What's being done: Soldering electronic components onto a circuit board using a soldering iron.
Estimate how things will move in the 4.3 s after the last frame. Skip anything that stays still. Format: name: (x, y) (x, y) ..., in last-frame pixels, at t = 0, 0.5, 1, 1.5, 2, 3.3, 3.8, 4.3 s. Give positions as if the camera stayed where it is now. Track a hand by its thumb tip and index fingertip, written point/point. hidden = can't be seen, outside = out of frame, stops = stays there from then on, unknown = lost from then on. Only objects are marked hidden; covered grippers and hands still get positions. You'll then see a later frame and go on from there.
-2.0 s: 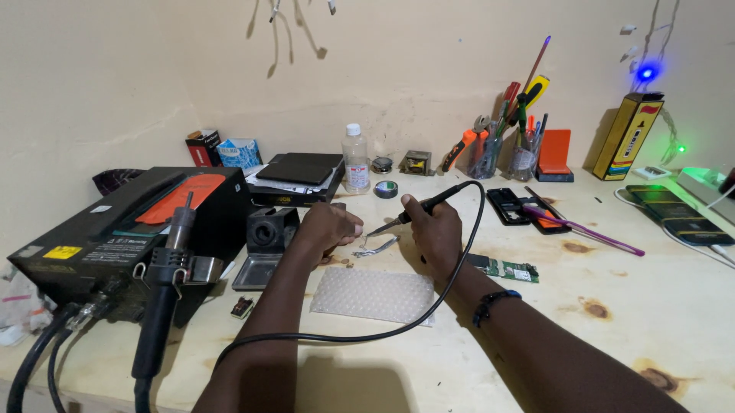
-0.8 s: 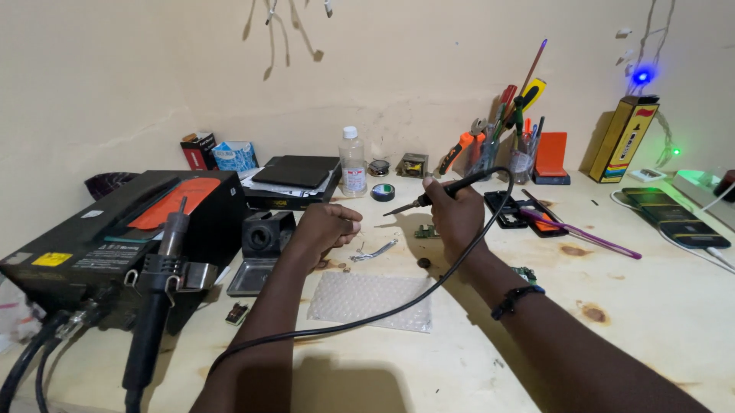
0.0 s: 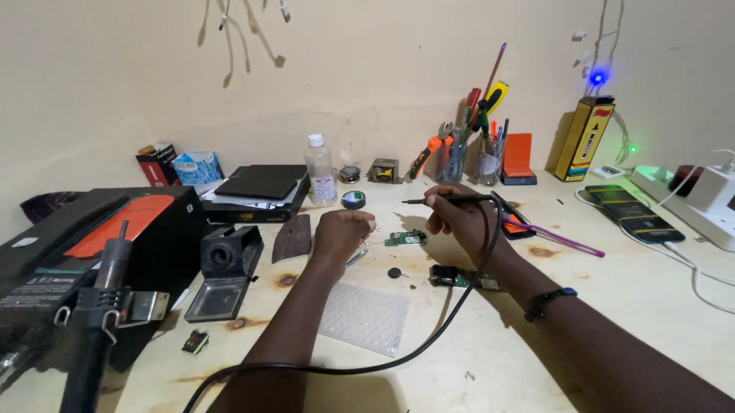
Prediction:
black soldering iron: (446, 200) (438, 195) (428, 205) (430, 203) (428, 199) (427, 201) (436, 192) (369, 203)
left hand: (371, 225)/(375, 215) (372, 229)/(375, 223) (372, 229)/(376, 225) (371, 226)/(374, 222) (376, 219)/(379, 215) (380, 220)/(385, 215) (363, 218)/(365, 209) (288, 217)/(288, 216)
right hand: (429, 197)/(426, 193) (431, 190)/(426, 193) (423, 196)/(420, 206) (427, 195)/(424, 204) (409, 200)/(403, 190) (404, 222)/(401, 193) (432, 184)/(426, 190) (362, 198)/(359, 204)

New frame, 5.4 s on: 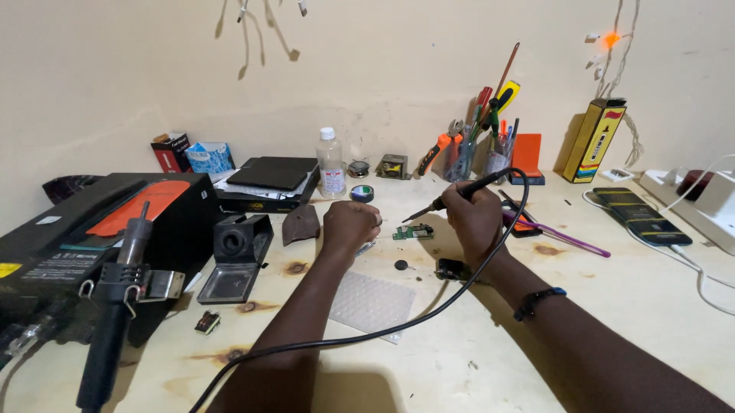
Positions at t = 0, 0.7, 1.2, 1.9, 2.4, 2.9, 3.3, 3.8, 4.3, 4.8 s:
left hand: (375, 219)/(381, 210) (373, 227)/(384, 219) (374, 228)/(384, 221) (375, 228)/(385, 221) (377, 229)/(385, 222) (376, 228)/(385, 222) (376, 226)/(384, 220) (378, 226)/(387, 222) (380, 230)/(388, 230) (383, 230)/(389, 230)
right hand: (447, 192)/(443, 204) (437, 199)/(432, 204) (434, 199)/(427, 205) stops

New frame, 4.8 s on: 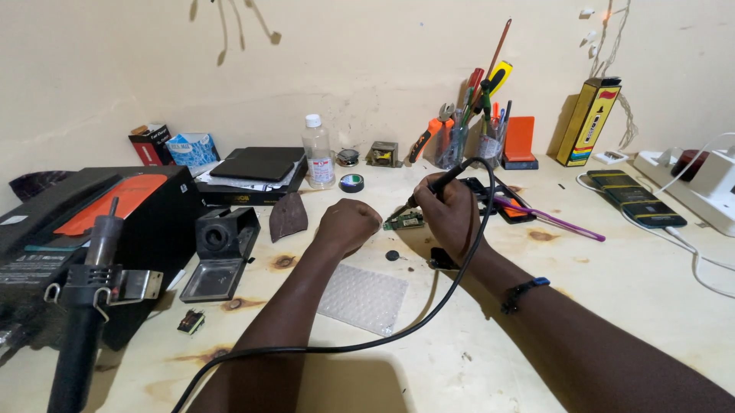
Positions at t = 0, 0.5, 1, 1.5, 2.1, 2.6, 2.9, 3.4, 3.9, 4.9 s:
black soldering iron: (424, 194) (423, 195) (423, 195) (423, 194) (422, 194) (427, 192) (427, 190) (451, 171) (405, 170) (426, 131)
left hand: (371, 221)/(378, 221) (375, 222)/(382, 217) (376, 221)/(382, 218) (377, 221)/(381, 218) (378, 220)/(380, 218) (377, 220)/(380, 218) (372, 217)/(377, 215) (357, 204)/(365, 200) (271, 188)/(275, 195) (342, 191)/(344, 194)
right hand: (419, 186)/(415, 193) (419, 188)/(416, 197) (419, 185)/(414, 196) (419, 185)/(414, 196) (417, 186)/(414, 198) (423, 184)/(418, 195) (423, 183)/(418, 194) (443, 164)/(438, 184) (394, 160)/(394, 184) (401, 136)/(401, 138)

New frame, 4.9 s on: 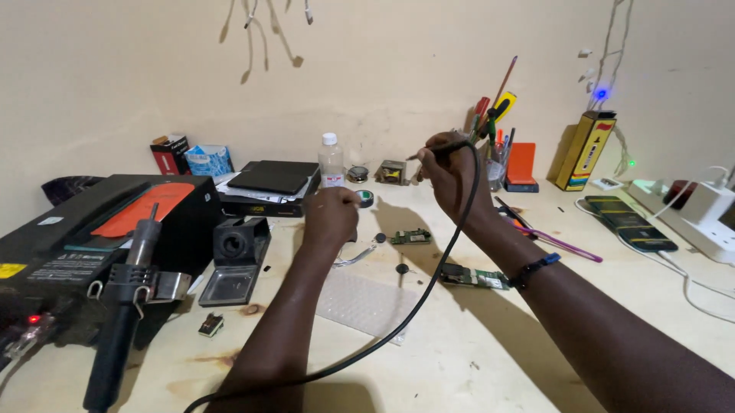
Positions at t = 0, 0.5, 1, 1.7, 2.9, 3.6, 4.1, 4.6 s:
black soldering iron: (439, 150) (385, 186) (374, 205) (372, 206) (386, 209) (388, 214) (389, 193) (435, 205)
small green circuit board: (410, 237) (410, 237) (401, 236) (348, 155) hidden hidden hidden hidden
small round wired component: (380, 237) hidden hidden (319, 139) hidden hidden hidden hidden
left hand: (355, 202)/(356, 206) (390, 172)/(404, 187) (384, 191)/(391, 209) (390, 201)/(392, 224) (397, 203)/(392, 220) (403, 207)/(394, 223) (404, 180)/(408, 203) (435, 189)/(428, 220)
right hand: (415, 153)/(415, 156) (419, 200)/(404, 174) (412, 240)/(402, 222) (346, 164)/(355, 152) (246, 204)/(253, 208) (248, 210)/(251, 216) (434, 182)/(414, 169) (431, 218)/(430, 175)

